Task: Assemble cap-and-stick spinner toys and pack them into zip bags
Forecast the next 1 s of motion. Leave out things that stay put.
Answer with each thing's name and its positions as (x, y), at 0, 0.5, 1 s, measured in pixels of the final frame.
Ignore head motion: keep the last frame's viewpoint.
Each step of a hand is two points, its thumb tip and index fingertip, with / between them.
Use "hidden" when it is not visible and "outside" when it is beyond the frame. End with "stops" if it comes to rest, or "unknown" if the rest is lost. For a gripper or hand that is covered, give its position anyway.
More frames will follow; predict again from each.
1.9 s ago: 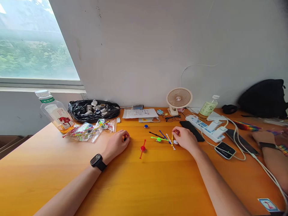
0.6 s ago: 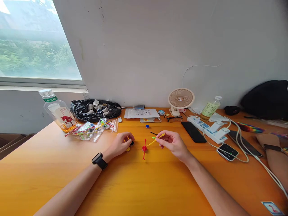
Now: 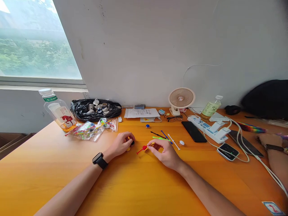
red cap-and-stick spinner: (144, 148) (144, 137) (144, 137)
yellow stick: (150, 146) (158, 136) (171, 134)
black cap: (133, 143) (133, 143) (137, 146)
left hand: (131, 140)/(135, 142) (132, 140)/(136, 142) (135, 144)/(146, 140)
right hand: (149, 146)/(147, 148) (156, 135)/(155, 136) (169, 130)/(169, 134)

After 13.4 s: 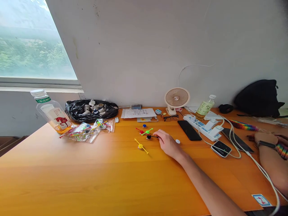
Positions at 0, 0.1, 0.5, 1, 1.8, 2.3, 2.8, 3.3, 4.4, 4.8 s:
yellow stick: (141, 146) (141, 146) (141, 146) (141, 146) (141, 146) (141, 146) (142, 145) (143, 136) (144, 131) (144, 131)
yellow cap: (140, 146) (140, 146) (140, 146) (140, 146) (140, 146) (140, 146) (142, 145) (142, 136) (144, 132) (145, 133)
black stick: (154, 136) (155, 136) (155, 136) (153, 136) (152, 136) (153, 137) (153, 137) (152, 141) (143, 148) (141, 146)
black cap: (148, 137) (148, 137) (148, 137) (148, 137) (148, 137) (148, 137) (148, 137) (147, 143) (142, 150) (142, 149)
right hand: (161, 138)/(152, 136) (161, 137)/(152, 136) (160, 138)/(152, 136) (160, 138)/(151, 137) (159, 138)/(151, 138) (159, 138)/(151, 138) (158, 138)/(151, 137) (156, 140)/(149, 143) (149, 142)/(145, 136) (146, 147)/(145, 148)

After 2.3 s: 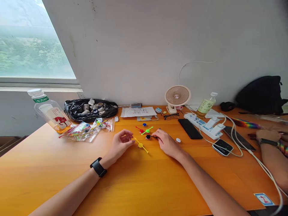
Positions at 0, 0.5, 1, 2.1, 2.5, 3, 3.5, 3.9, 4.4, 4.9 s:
yellow stick: (141, 145) (141, 145) (142, 136) (143, 130) stops
yellow cap: (140, 145) (141, 144) (142, 135) (144, 132) stops
black stick: (153, 136) (153, 136) (151, 141) (143, 147) (141, 146) (140, 143) (141, 140) (141, 142) (142, 144) (144, 144)
black cap: (148, 137) (148, 137) (147, 143) (141, 150) (141, 148) (140, 145) stops
left hand: (137, 140)/(132, 136) (144, 154)/(147, 154) (140, 149)/(144, 136) (143, 154)/(146, 150) (142, 152)/(144, 146) (141, 146)/(142, 144) (137, 141)/(141, 142) (137, 144)/(144, 143) (138, 147)/(144, 145) (138, 149)/(144, 143)
right hand: (159, 137)/(150, 137) (158, 137)/(150, 136) (156, 140)/(149, 142) (149, 141)/(144, 135) (146, 147)/(144, 148) (144, 143)/(140, 143) (145, 141)/(143, 144) (147, 143)/(144, 147) (147, 143)/(146, 147) (148, 137)/(147, 134)

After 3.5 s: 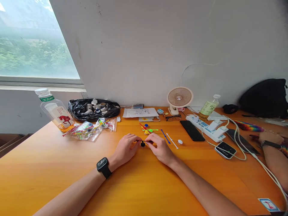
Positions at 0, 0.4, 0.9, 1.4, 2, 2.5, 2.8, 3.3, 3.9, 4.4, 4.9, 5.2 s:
black stick: (143, 141) (143, 142) (144, 144) (146, 144) (146, 141) (145, 147) stops
blue stick: (166, 137) (166, 137) (166, 137) (166, 137) (166, 137) (166, 137) (164, 134) (163, 132) (166, 126) (156, 125) (152, 127) (151, 127)
left hand: (140, 142)/(143, 143) (139, 145)/(146, 143) (140, 148)/(146, 146) (140, 149)/(146, 144) (141, 144)/(145, 140) (141, 144)/(145, 136) (137, 139)/(141, 134) (132, 133)/(133, 133) (134, 134)/(134, 135) stops
right hand: (147, 141)/(145, 145) (149, 143)/(146, 147) (149, 144)/(148, 148) (150, 138)/(149, 135) (150, 139)/(149, 140) (151, 136)/(148, 138) (163, 126)/(160, 132) (165, 135)/(167, 137) (169, 128)/(168, 130) (161, 129)/(156, 129) (158, 131)/(151, 129) (157, 131)/(151, 130)

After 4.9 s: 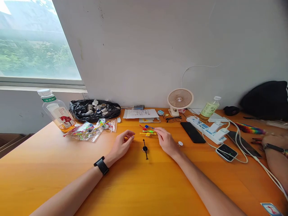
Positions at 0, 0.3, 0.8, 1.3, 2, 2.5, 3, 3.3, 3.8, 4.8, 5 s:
black stick: (145, 149) (145, 149) (145, 149) (145, 149) (145, 148) (144, 136) (144, 133) stops
black cap: (145, 148) (145, 148) (145, 148) (145, 148) (145, 148) (144, 137) (144, 134) stops
blue stick: (152, 128) (152, 128) (166, 133) (165, 149) (148, 150) (148, 139) (154, 146) (141, 147) (140, 141) (140, 145) (141, 146)
blue cap: (147, 127) (147, 127) (162, 134) (161, 155) (160, 154) (160, 154) (160, 154) (147, 151) (143, 147) stops
left hand: (134, 136)/(135, 136) (134, 136)/(135, 136) (134, 136)/(135, 137) (134, 137)/(135, 137) (134, 136)/(135, 137) (134, 136)/(135, 136) (134, 137)/(135, 137) (135, 137)/(136, 137) (139, 143)/(141, 141) (140, 147)/(142, 147) (142, 148)/(144, 148)
right hand: (158, 133)/(151, 131) (157, 133)/(151, 132) (173, 128)/(176, 135) (167, 137)/(172, 143) (159, 146)/(155, 152) (155, 140)/(152, 143) (158, 143)/(159, 146) (147, 152)/(147, 151) (146, 146)/(144, 144) (148, 147)/(147, 150) (149, 146)/(146, 150)

